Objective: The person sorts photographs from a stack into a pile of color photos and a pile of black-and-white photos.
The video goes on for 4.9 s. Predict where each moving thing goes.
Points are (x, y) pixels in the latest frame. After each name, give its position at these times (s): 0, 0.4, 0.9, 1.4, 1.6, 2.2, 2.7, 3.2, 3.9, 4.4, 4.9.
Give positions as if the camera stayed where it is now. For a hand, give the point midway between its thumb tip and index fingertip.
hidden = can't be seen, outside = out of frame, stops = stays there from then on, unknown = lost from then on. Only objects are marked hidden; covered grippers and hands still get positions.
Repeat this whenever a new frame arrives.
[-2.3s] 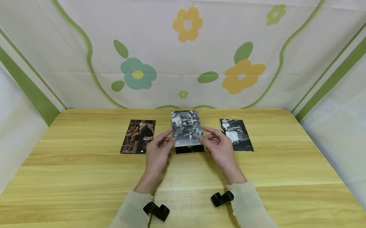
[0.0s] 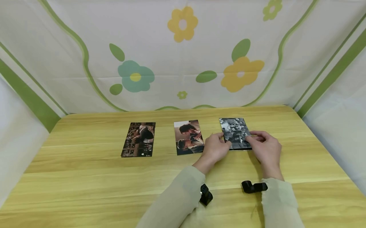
left hand: (228, 137) (228, 137) (227, 138) (194, 139) (179, 141) (175, 142) (177, 142) (177, 142) (175, 141) (174, 140) (176, 143)
right hand: (250, 135) (250, 136) (251, 134) (220, 131) (207, 135) (201, 138) (199, 139) (198, 139) (197, 138) (199, 137) (201, 136)

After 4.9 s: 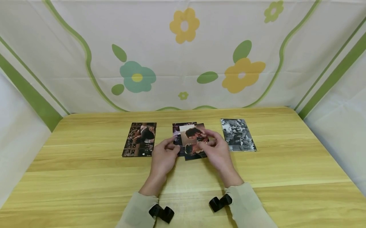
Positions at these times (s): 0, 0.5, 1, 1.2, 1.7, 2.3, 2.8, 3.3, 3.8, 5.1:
warm-toned color photo of two people: (194, 141) (190, 145) (190, 145) (189, 145) (188, 143) (187, 138) (185, 133) (183, 135) (153, 136) (140, 139)
left hand: (177, 143) (179, 145) (177, 143) (177, 143) (176, 141) (172, 136) (170, 132) (167, 135) (137, 134) (121, 141)
right hand: (202, 137) (200, 138) (201, 137) (201, 138) (199, 138) (199, 138) (200, 134) (198, 135) (165, 137) (150, 141)

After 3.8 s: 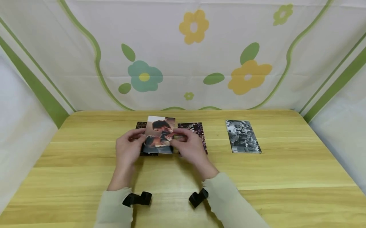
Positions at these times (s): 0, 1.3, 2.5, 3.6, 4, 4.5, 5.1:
warm-toned color photo of two people: (159, 135) (146, 138) stops
dark purple color photo: (193, 135) (193, 135) (193, 135) (203, 139) (204, 139) (204, 138) (208, 133)
left hand: (144, 133) (127, 139) (177, 142) (183, 142) stops
right hand: (171, 137) (156, 141) (203, 137) (204, 142) (202, 143) (202, 143) (206, 138)

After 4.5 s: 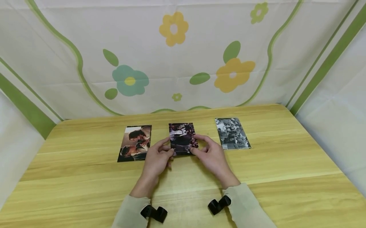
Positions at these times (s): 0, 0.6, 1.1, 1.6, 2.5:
dark purple color photo: (183, 139) (184, 134) (181, 130) stops
left hand: (172, 144) (171, 142) (166, 137) stops
right hand: (193, 143) (195, 138) (194, 135) stops

